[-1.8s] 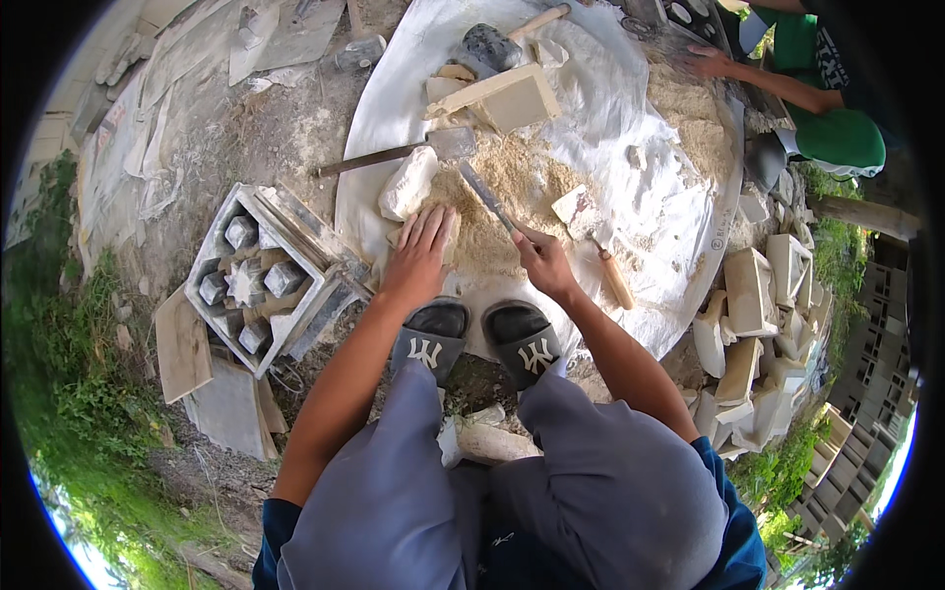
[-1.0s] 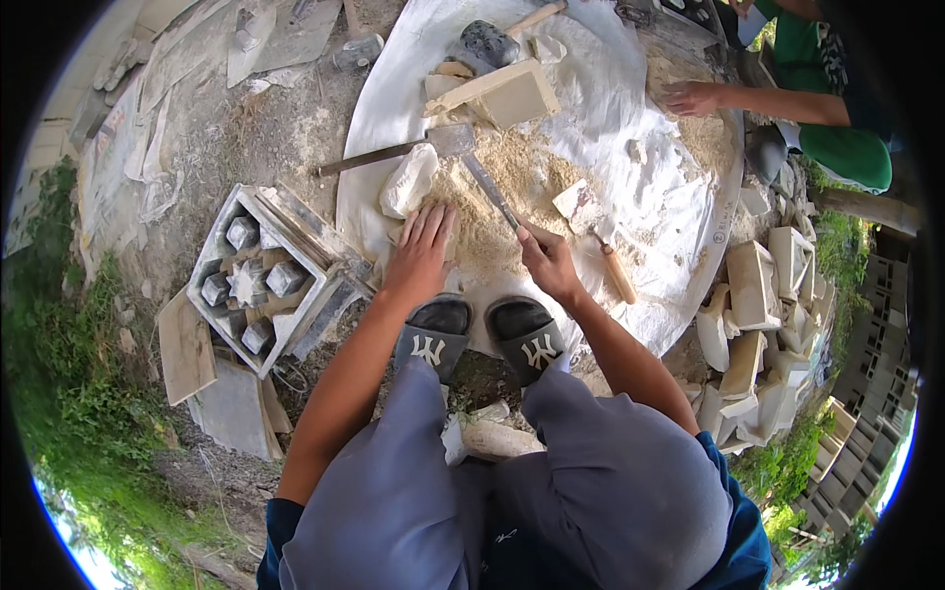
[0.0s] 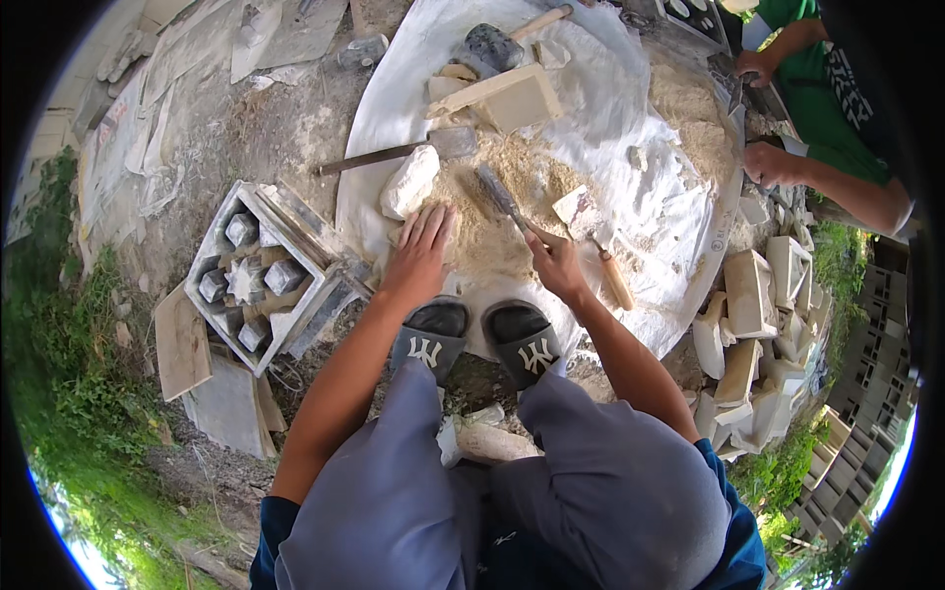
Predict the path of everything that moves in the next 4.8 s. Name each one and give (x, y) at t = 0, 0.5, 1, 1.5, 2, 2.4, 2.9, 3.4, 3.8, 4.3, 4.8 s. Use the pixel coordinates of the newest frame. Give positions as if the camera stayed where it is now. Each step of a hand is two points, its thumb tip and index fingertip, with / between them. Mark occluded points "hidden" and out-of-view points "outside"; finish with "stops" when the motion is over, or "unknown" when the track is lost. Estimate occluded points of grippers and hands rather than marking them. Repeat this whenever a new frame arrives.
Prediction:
long-bladed metal scraper knife: (515, 209) (529, 203) (528, 208) (536, 208) (524, 207) (514, 212) (506, 203) (495, 202) (492, 212) (489, 212) (487, 229)
right hand: (529, 234)/(526, 216) (539, 231)/(535, 215) (544, 237)/(542, 224) (547, 238)/(548, 219) (535, 241)/(533, 217) (530, 239)/(527, 218) (522, 232)/(517, 212) (515, 233)/(509, 212) (509, 240)/(504, 221) (510, 241)/(503, 227) (513, 251)/(507, 239)

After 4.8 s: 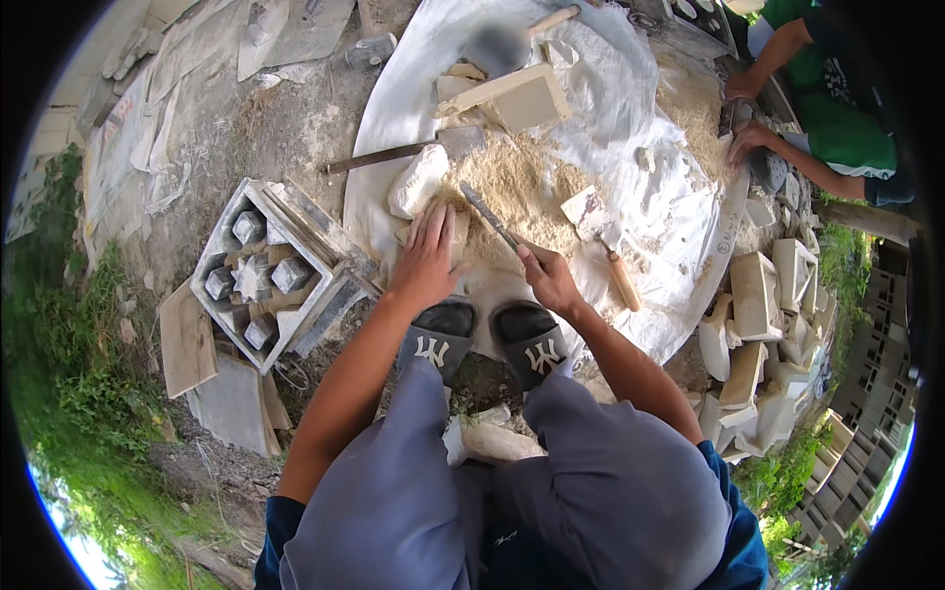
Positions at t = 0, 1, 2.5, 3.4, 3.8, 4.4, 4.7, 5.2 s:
long-bladed metal scraper knife: (498, 226) (518, 238) (521, 214) (532, 217) (554, 228) (534, 227) (534, 202) (532, 183)
small flat beige stone slab: (448, 234) (463, 228) (472, 228) (480, 228) (476, 230) (476, 211) (481, 209) (483, 207)
right hand: (523, 249)/(517, 237) (537, 258)/(540, 285) (539, 239)/(536, 234) (551, 248)/(547, 245) (566, 255)/(556, 254) (551, 258)/(544, 265) (550, 244)/(542, 261) (551, 221)/(545, 231)

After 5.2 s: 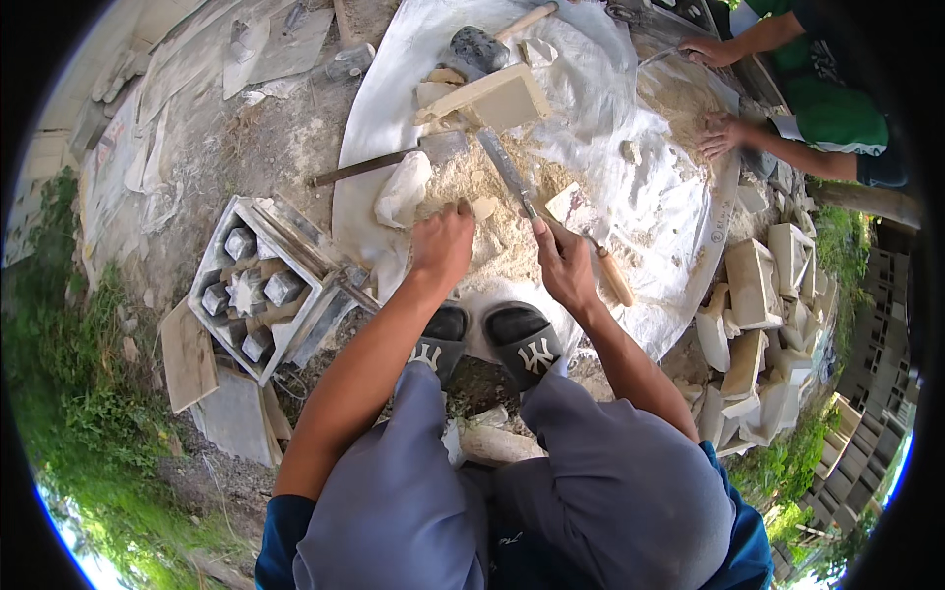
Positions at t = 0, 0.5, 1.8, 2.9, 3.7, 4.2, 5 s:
long-bladed metal scraper knife: (517, 186) (510, 205) (513, 225) (544, 206) (526, 207) (534, 203) (521, 227)
left hand: (456, 228)/(459, 208) (473, 231)/(474, 218) stops
right hand: (538, 223)/(533, 234) (533, 241)/(530, 239) (533, 249)/(531, 249) (554, 241)/(537, 248) (540, 241)/(534, 248) (546, 243)/(538, 256) (538, 248)/(539, 268)

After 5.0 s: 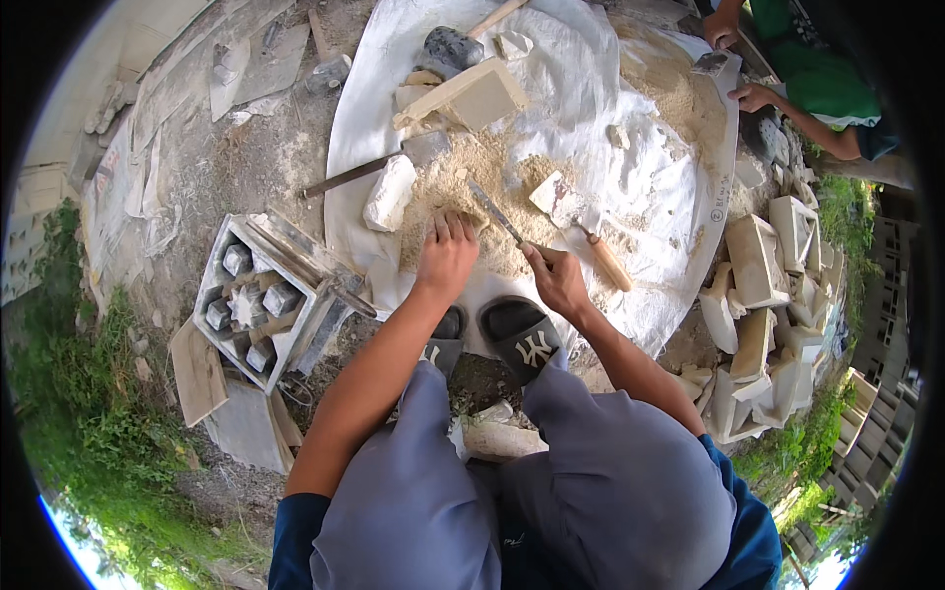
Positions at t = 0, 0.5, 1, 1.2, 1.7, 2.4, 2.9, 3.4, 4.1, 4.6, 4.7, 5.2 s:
long-bladed metal scraper knife: (503, 221) (516, 222) (477, 198) (467, 216) (474, 198) (492, 192) (481, 193) (471, 198) (461, 221) (477, 216) stops
small flat beige stone slab: (459, 224) (451, 227) (420, 242) (428, 249) (426, 252) (434, 248) (429, 250) stops
left hand: (454, 236)/(452, 211) (440, 240)/(442, 212) (414, 261)/(408, 227) (414, 265)/(416, 233) (415, 267)/(415, 235) (421, 267)/(418, 234) (419, 268)/(416, 234) stops
right hand: (522, 241)/(527, 261) (530, 247)/(530, 262) (498, 232)/(511, 248) (491, 238)/(506, 249) (502, 227)/(515, 236) (513, 217)/(527, 227) (508, 218)/(523, 232) (495, 229)/(512, 238) (493, 245)/(509, 251) (503, 244)/(518, 257) stops

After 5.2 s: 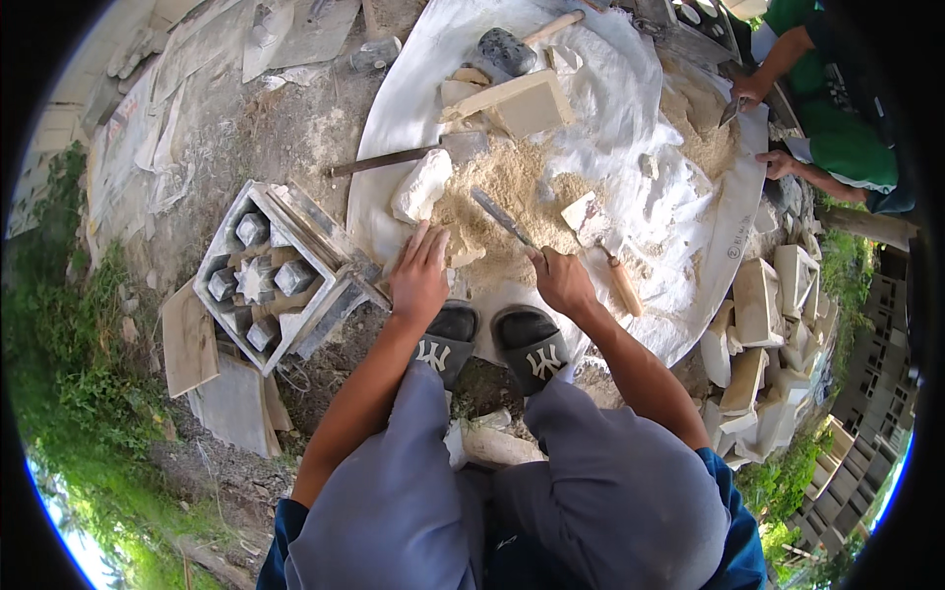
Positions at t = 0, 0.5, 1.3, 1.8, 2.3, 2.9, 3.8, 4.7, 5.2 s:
long-bladed metal scraper knife: (506, 221) (503, 218) (516, 217) (529, 214) (526, 195) (525, 194) (485, 189) (495, 188) (484, 199)
right hand: (533, 251)/(545, 264) (525, 255)/(536, 266) (535, 251)/(547, 267) (547, 243)/(558, 260) (548, 229)/(554, 250) (542, 221)/(546, 246) (513, 212)/(524, 236) (516, 220)/(525, 245) (513, 219)/(527, 244)

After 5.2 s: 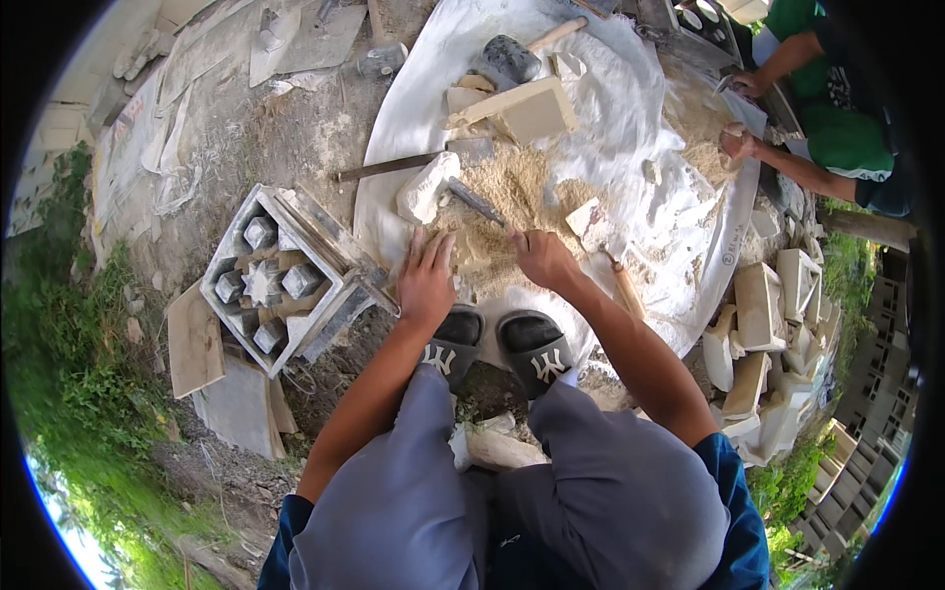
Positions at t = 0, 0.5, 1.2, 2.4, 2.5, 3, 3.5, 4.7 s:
long-bladed metal scraper knife: (483, 206) (486, 203) (497, 205) (524, 191) (531, 188) (515, 204) (510, 198) (478, 173)
white stone chunk: (428, 187) (428, 187) (428, 187) (428, 187) (428, 187) (428, 187) (433, 184) (401, 193)
right hand: (511, 226)/(525, 250) (515, 226)/(529, 251) (521, 227)/(534, 252) (541, 223)/(548, 244) (541, 225)/(547, 247) (531, 230)/(541, 250) (522, 226)/(536, 247) (499, 204)/(513, 230)

